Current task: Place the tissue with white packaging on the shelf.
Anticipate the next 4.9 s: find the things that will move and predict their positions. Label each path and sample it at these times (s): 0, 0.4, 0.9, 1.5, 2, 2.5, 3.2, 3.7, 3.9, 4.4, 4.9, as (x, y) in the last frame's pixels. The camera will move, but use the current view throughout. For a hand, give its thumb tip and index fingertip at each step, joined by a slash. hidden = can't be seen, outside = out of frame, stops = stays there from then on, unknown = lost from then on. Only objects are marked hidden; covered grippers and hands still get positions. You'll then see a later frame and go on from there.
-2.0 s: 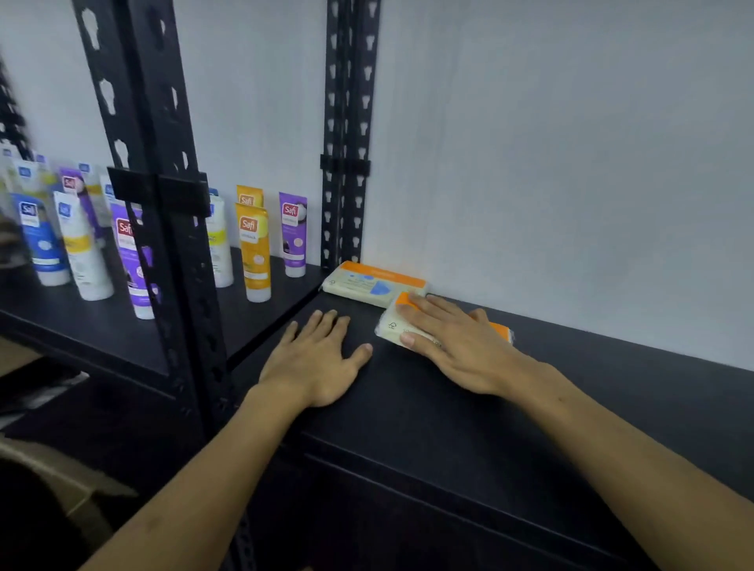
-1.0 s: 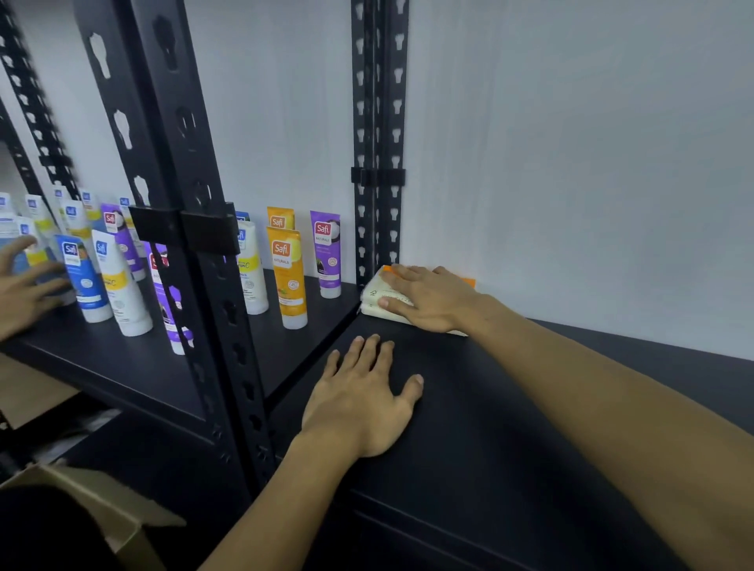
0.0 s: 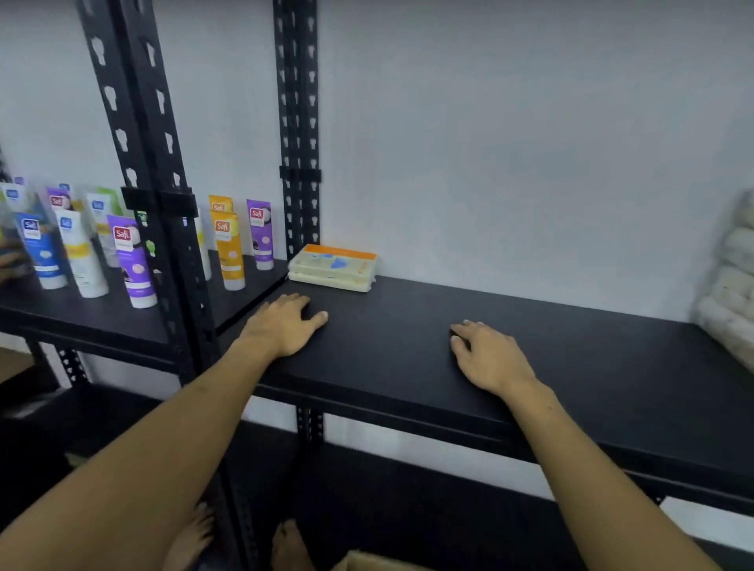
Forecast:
white and orange flat tissue pack: hidden hidden outside outside outside outside outside outside outside outside (536, 407)
left hand: (325, 310)/(305, 297) (318, 333)/(308, 325) (400, 530)/(397, 490) outside outside outside outside outside outside (462, 485)/(443, 467) (470, 352)/(445, 357)
right hand: (456, 336)/(453, 328) (471, 400)/(466, 377) (464, 528)/(473, 482) outside outside outside outside outside outside (602, 550)/(579, 527) (567, 378)/(572, 365)

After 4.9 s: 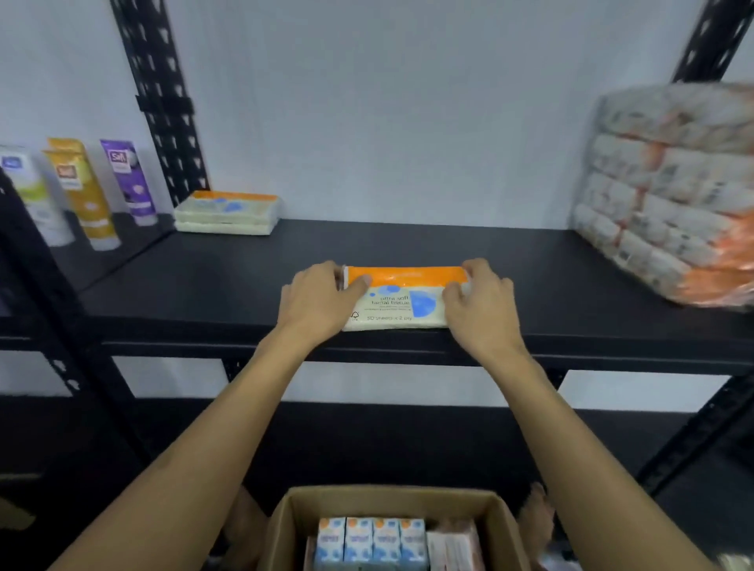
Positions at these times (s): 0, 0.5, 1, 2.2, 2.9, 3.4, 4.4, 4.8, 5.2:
white and orange flat tissue pack: (403, 297) (401, 287) (398, 290) (398, 294) (385, 295) (368, 288) (225, 197) (223, 197) (229, 200)
left hand: (367, 273)/(346, 285) (364, 248)/(331, 235) (389, 278)/(389, 256) (380, 287)/(378, 260) (368, 289)/(360, 257) (250, 254)/(242, 243) (230, 258)/(216, 239) stops
right hand: (456, 282)/(462, 272) (459, 256)/(459, 255) (419, 277)/(414, 260) (422, 285)/(420, 265) (397, 275)/(394, 246) (342, 309)/(347, 261) (198, 211)/(221, 190) (191, 211)/(215, 187) (305, 231)/(318, 226)

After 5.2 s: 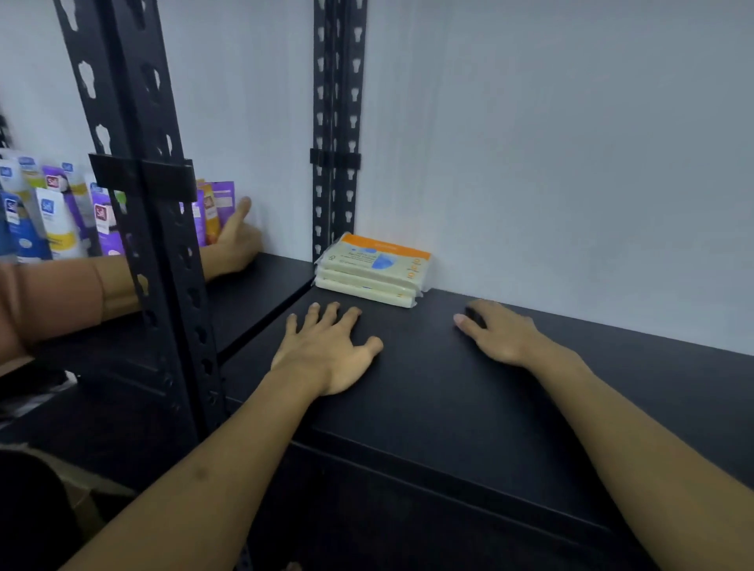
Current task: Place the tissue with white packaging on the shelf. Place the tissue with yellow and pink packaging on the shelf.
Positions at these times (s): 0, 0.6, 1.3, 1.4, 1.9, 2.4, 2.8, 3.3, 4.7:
left hand: (375, 335)/(356, 305) (361, 339)/(339, 337) outside outside outside outside outside outside (688, 535)/(582, 501)
right hand: (459, 312)/(467, 304) (517, 405)/(517, 393) outside outside outside outside outside outside unknown

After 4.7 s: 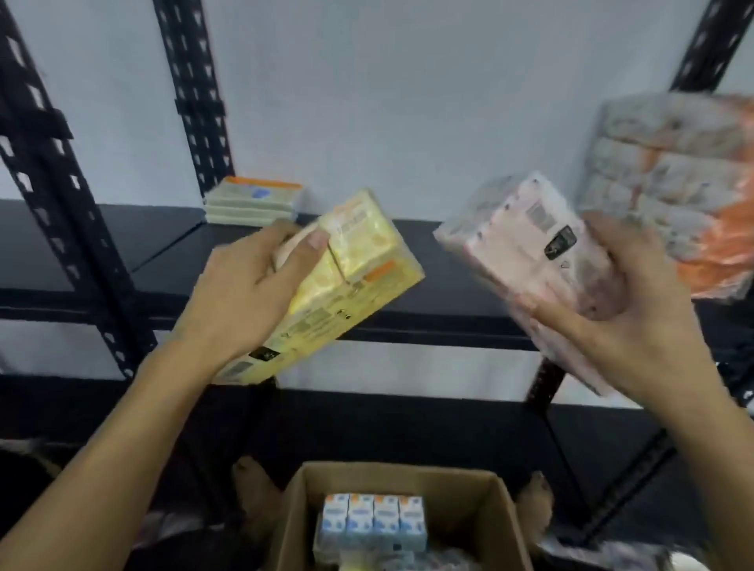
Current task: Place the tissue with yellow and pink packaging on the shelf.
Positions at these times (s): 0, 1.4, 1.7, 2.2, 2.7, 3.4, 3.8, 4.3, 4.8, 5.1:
yellow pocket tissue multipack: (316, 291) (373, 228) (374, 221) (372, 230) (370, 220) (370, 232) (367, 237) (370, 222) (371, 233) (368, 232)
pink pocket tissue multipack: (540, 273) (503, 253) (504, 247) (506, 257) (500, 242) (506, 255) (506, 260) (509, 245) (510, 258) (508, 256)
left hand: (315, 228)/(316, 254) (409, 202)/(378, 227) (408, 218)/(379, 225) (410, 193)/(384, 215) (414, 196)/(385, 216) (415, 238)/(388, 232) (412, 201)/(383, 215) (408, 206)/(375, 223) (409, 247)/(378, 233) (407, 249)/(402, 212)
right hand: (524, 306)/(560, 223) (483, 201)/(501, 232) (490, 214)/(499, 230) (487, 203)/(498, 220) (472, 199)/(492, 226) (482, 237)/(494, 241) (486, 196)/(499, 195) (481, 201)/(500, 235) (485, 243)/(500, 249) (448, 265)/(451, 221)

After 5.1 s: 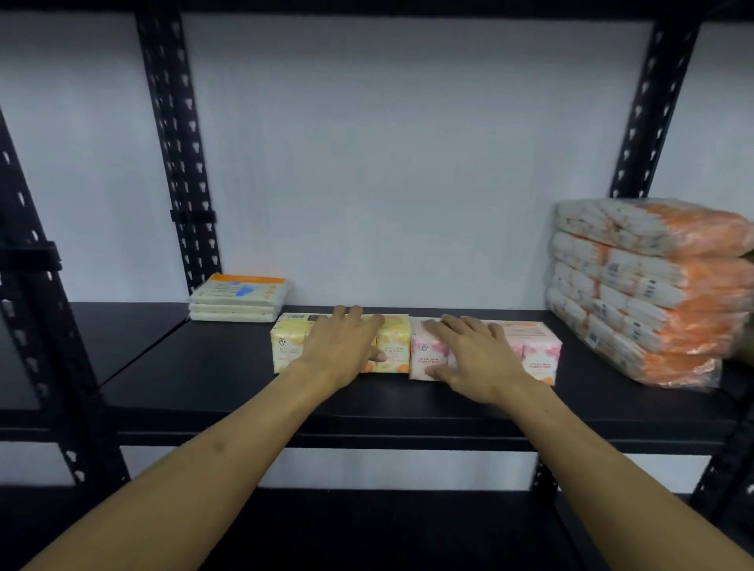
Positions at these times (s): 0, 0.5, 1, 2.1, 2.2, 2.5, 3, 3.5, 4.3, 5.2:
yellow pocket tissue multipack: (341, 344) (374, 315) (390, 316) (349, 344) (352, 342) (356, 322) (360, 303) stops
pink pocket tissue multipack: (484, 350) (465, 312) (470, 315) (493, 349) (490, 345) (477, 324) (466, 303) stops
left hand: (384, 348)/(378, 311) (379, 267)/(357, 268) (401, 296)/(391, 234) (385, 350)/(362, 294) (395, 361)/(378, 305) (392, 335)/(379, 292) (391, 313)/(380, 277) (391, 313)/(373, 268) (373, 379)/(353, 364) outside
right hand: (425, 363)/(426, 318) (451, 265)/(472, 249) (467, 269)/(476, 240) (465, 363)/(484, 310) (451, 364)/(463, 314) (441, 336)/(453, 295) (433, 314)/(444, 279) (434, 314)/(444, 279) (448, 378)/(453, 369) outside

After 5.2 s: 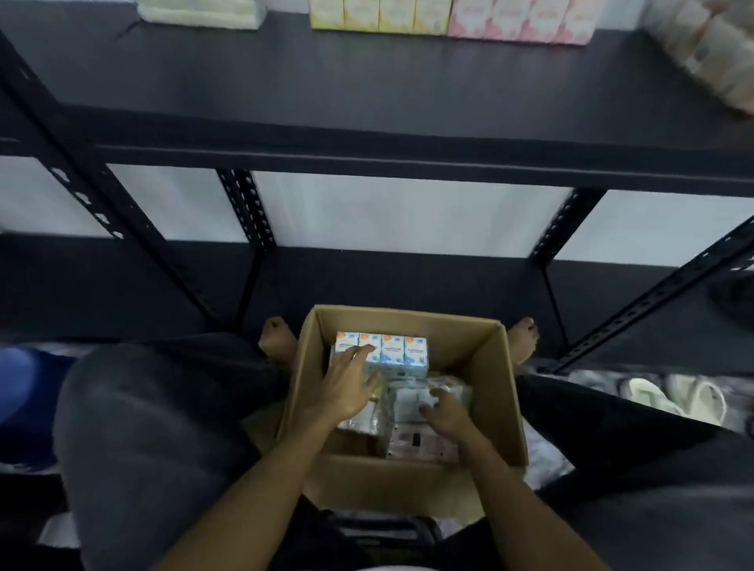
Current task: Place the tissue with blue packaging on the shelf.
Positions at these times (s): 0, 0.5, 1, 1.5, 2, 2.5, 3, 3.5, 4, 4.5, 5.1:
blue pocket tissue multipack: (381, 354) (386, 343) (383, 356) (377, 372) (372, 384) (385, 360) (304, 44) (318, 29) (337, 15) (345, 15) (350, 5)
blue pocket tissue multipack: (424, 401) (424, 401) (424, 401) (431, 401) (437, 410) (440, 372) (529, 140) (538, 36) (562, 23) (547, 32) (555, 24)
left hand: (377, 375)/(370, 347) (371, 347)/(342, 332) (362, 388)/(352, 360) (369, 350)/(374, 368) (395, 389)/(368, 382) (413, 351)/(397, 347) (370, 146)/(331, 63) (411, 93)/(374, 11) (434, 29)/(387, 2) outside/(352, 23) (399, 3)/(367, 10)
right hand: (416, 410)/(428, 401) (429, 414)/(433, 417) (436, 389)/(443, 363) (433, 385)/(439, 389) (423, 400)/(431, 407) (425, 363)/(442, 356) (504, 231)/(558, 104) (512, 99)/(517, 16) outside/(526, 15) outside/(561, 25) (548, 6)/(558, 30)

